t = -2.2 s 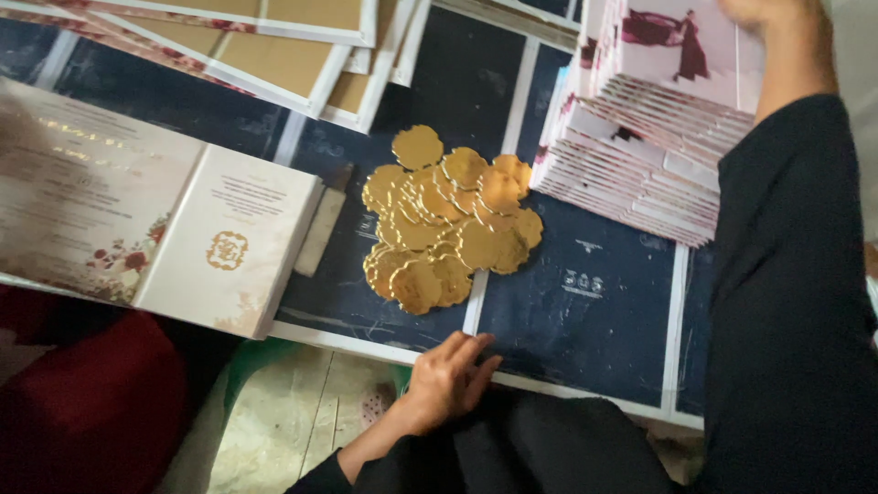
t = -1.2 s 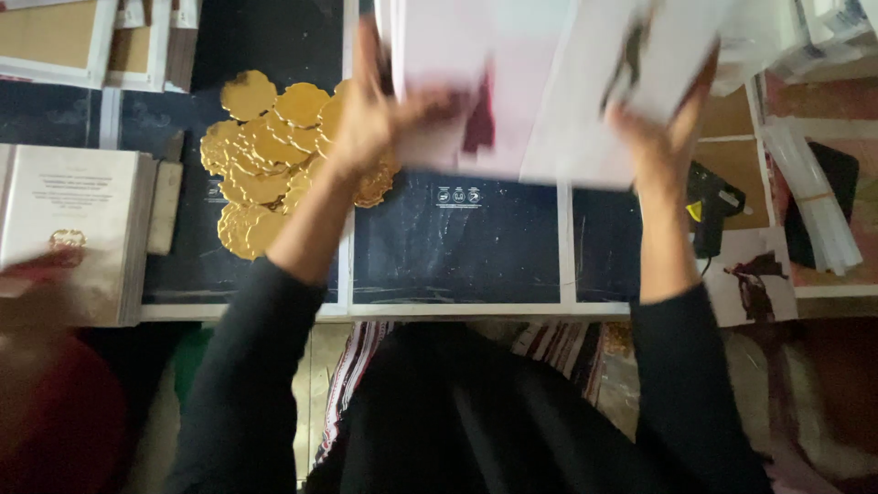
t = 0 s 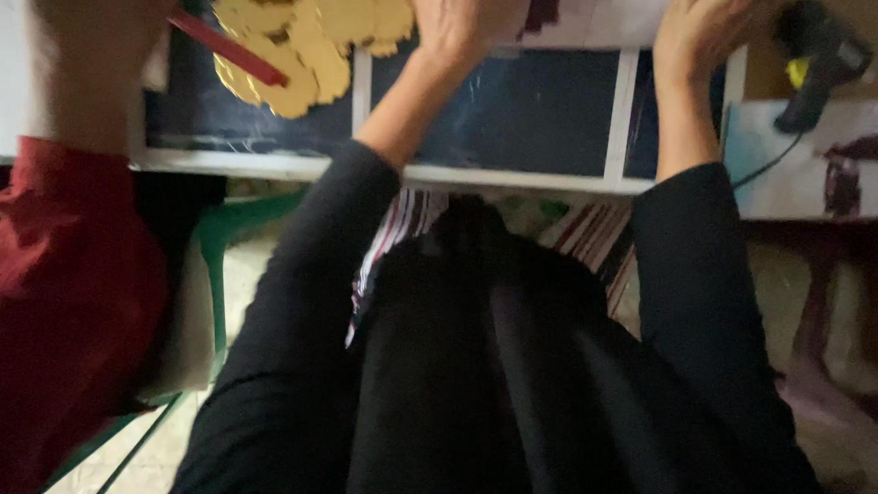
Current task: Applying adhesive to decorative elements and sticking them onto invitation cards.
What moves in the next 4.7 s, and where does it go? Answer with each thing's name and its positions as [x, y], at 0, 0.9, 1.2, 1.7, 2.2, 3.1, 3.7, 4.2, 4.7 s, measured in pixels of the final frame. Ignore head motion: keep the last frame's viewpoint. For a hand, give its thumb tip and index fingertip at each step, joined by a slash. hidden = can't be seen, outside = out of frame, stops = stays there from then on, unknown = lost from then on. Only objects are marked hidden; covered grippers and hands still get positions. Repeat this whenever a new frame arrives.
stack of printed invitation cards: [583, 21] [537, 22] [506, 23] stops
gatefold invitation card with couple photo: hidden [547, 85] [528, 175] [466, 175] stops
gold scalloped seal: hidden hidden hidden hidden hidden [487, 149] [514, 193] [507, 212] [505, 213]
black hot glue gun: [819, 58] [819, 58] [819, 58] [819, 58] [820, 37] [720, 190] [619, 197] [663, 192] [662, 199]
left hand: [525, 1]/outside [473, 151]/[434, 84] [472, 151]/[420, 83] outside outside [484, 153]/[480, 151] [505, 175]/[498, 191] [498, 193]/[497, 208] [498, 192]/[493, 211]

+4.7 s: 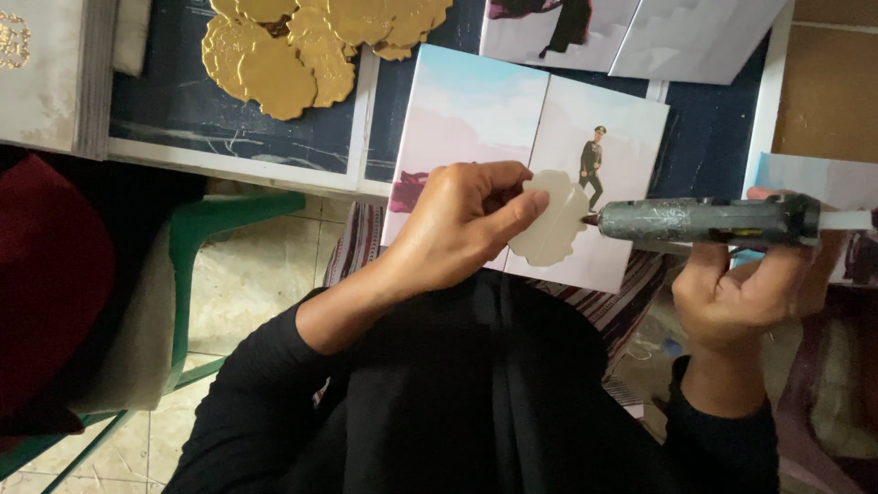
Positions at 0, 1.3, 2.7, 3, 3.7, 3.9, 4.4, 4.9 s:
gatefold invitation card with couple photo: hidden hidden hidden [634, 101] [516, 174] stops
gold scalloped seal: [547, 218] [542, 187] [524, 188] [524, 188] hidden hidden hidden hidden
gold scalloped seal: hidden hidden [282, 91] [275, 78] [484, 172] [492, 178] [488, 179] [498, 192]
black hot glue gun: [711, 221] [798, 214] hidden hidden [840, 131] [825, 146] [825, 146] [835, 158]
left hand: [543, 194]/[530, 213] [497, 248]/[514, 159] [324, 116]/[259, 47] [316, 99]/[250, 46] [467, 175]/[462, 185] [476, 180]/[474, 184] [473, 181]/[471, 187] [484, 194]/[481, 191]
right hand: [704, 216]/[749, 206] [565, 172]/[570, 158] unknown

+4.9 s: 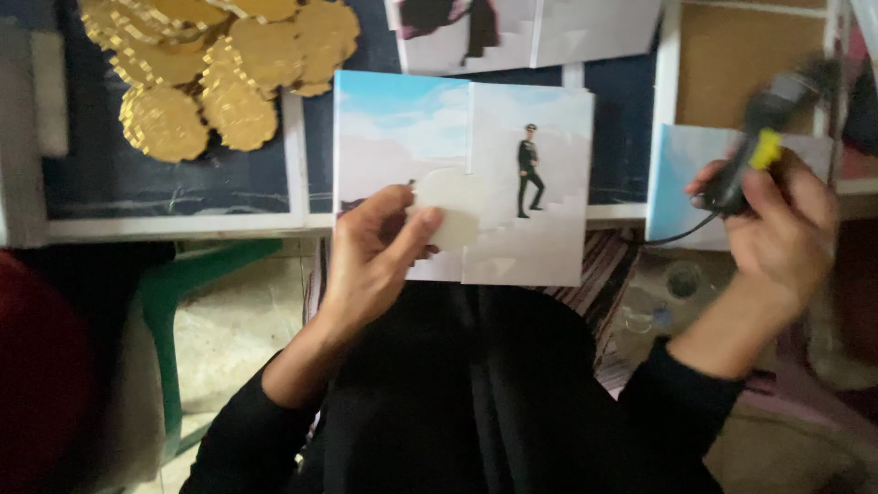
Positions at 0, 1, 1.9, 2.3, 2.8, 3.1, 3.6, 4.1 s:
gold scalloped seal: [447, 207] [457, 224] [457, 239] [461, 242] [490, 247] [534, 253] [501, 190] [478, 184]
black hot glue gun: [771, 126] [590, 213] [611, 221] [621, 224] [750, 87] [761, 114] stops
left hand: [433, 212]/[432, 207] [445, 228]/[446, 217] [445, 240]/[450, 230] [448, 244]/[450, 233] [468, 252]/[472, 262] [497, 247]/[516, 266] [428, 217]/[417, 164] [472, 287]/[472, 191]
right hand: [739, 167]/[732, 168] [572, 213]/[610, 201] [567, 211]/[629, 193] [610, 208]/[640, 207] [766, 134]/[766, 144] [591, 187]/[581, 159] [526, 173]/[519, 154] [498, 173]/[498, 148]

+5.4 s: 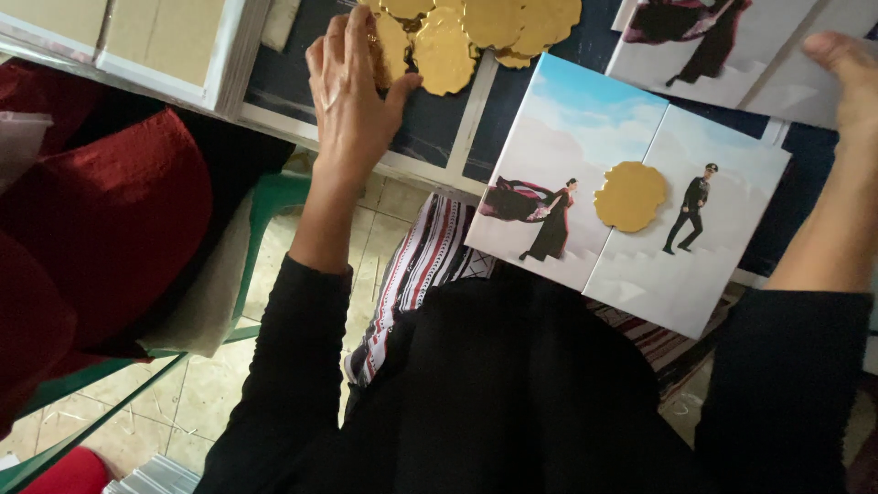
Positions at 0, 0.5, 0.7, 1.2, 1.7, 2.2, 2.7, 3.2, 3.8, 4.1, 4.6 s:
gatefold invitation card with couple photo: [775, 48] [719, 141] [693, 184] [614, 206] stops
gold scalloped seal: [381, 48] [387, 61] [374, 78] [451, 113] [579, 205] [595, 235] [600, 258] [591, 246] [596, 264] [597, 268] [602, 232]
black hot glue gun: outside outside outside outside outside [719, 248] [760, 224] [728, 269] [776, 249] [772, 240] [877, 211]
left hand: [410, 85]/[358, 5] [446, 113]/[394, 30] [477, 127]/[416, 65] [440, 106]/[470, 76] [575, 177]/[587, 181] [599, 200]/[605, 214] [606, 220]/[611, 234] [595, 208]/[602, 225] [604, 229]/[606, 243] [605, 235]/[602, 246] [593, 207]/[607, 219]

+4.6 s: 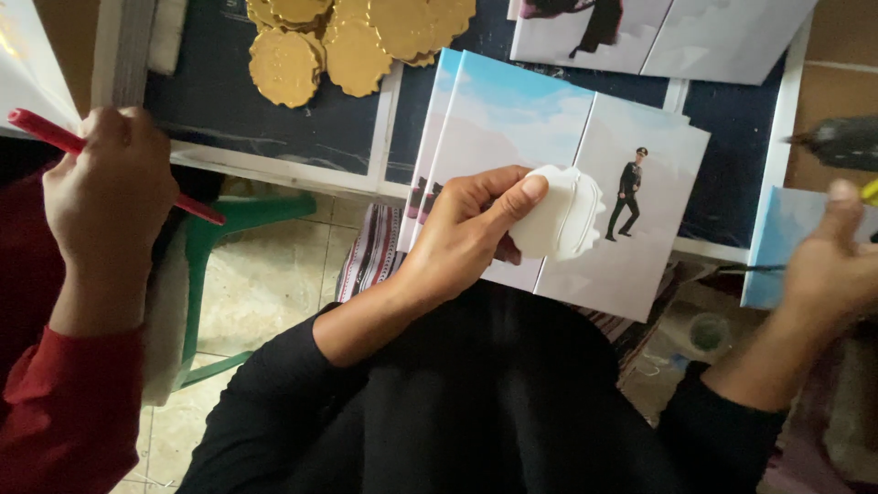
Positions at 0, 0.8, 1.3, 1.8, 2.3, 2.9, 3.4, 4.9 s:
gold scalloped seal: [556, 213] [565, 205] [573, 236] [591, 224] [609, 262] [582, 189] [575, 184] [579, 198]
black hot glue gun: [844, 145] [721, 231] [748, 230] [869, 174] [864, 192] stops
left hand: [541, 188]/[560, 197] [550, 200]/[571, 181] [559, 230]/[580, 218] [554, 213]/[578, 209] [576, 237]/[588, 251] [533, 262]/[565, 185] [538, 280]/[563, 193] [435, 54]/outside
right hand: [834, 200]/[827, 222] [718, 239]/[790, 209] [784, 229]/[828, 211] [827, 207]/[862, 195] [632, 227]/[602, 214] [608, 181]/[617, 185] [600, 175]/[612, 176] [744, 17]/outside

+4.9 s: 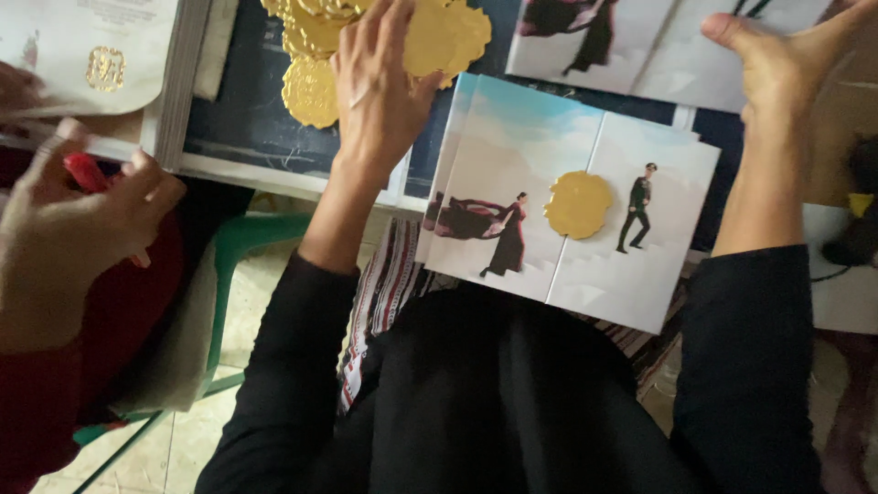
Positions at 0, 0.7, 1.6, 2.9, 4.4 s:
gatefold invitation card with couple photo: [672, 38] [567, 194] [559, 192] stops
gold scalloped seal: hidden [450, 100] [559, 198] [560, 205] [556, 248]
black hot glue gun: [859, 199] [859, 199] [847, 187] [812, 255] [736, 243]
left hand: [438, 75]/[406, 1] [448, 110]/[456, 105] [551, 191]/[544, 196] [548, 188]/[544, 208] [552, 226]/[543, 253]
right hand: [729, 33]/outside [708, 225]/[723, 218] [810, 217]/outside [762, 254]/[823, 234] [730, 246]/[770, 225]

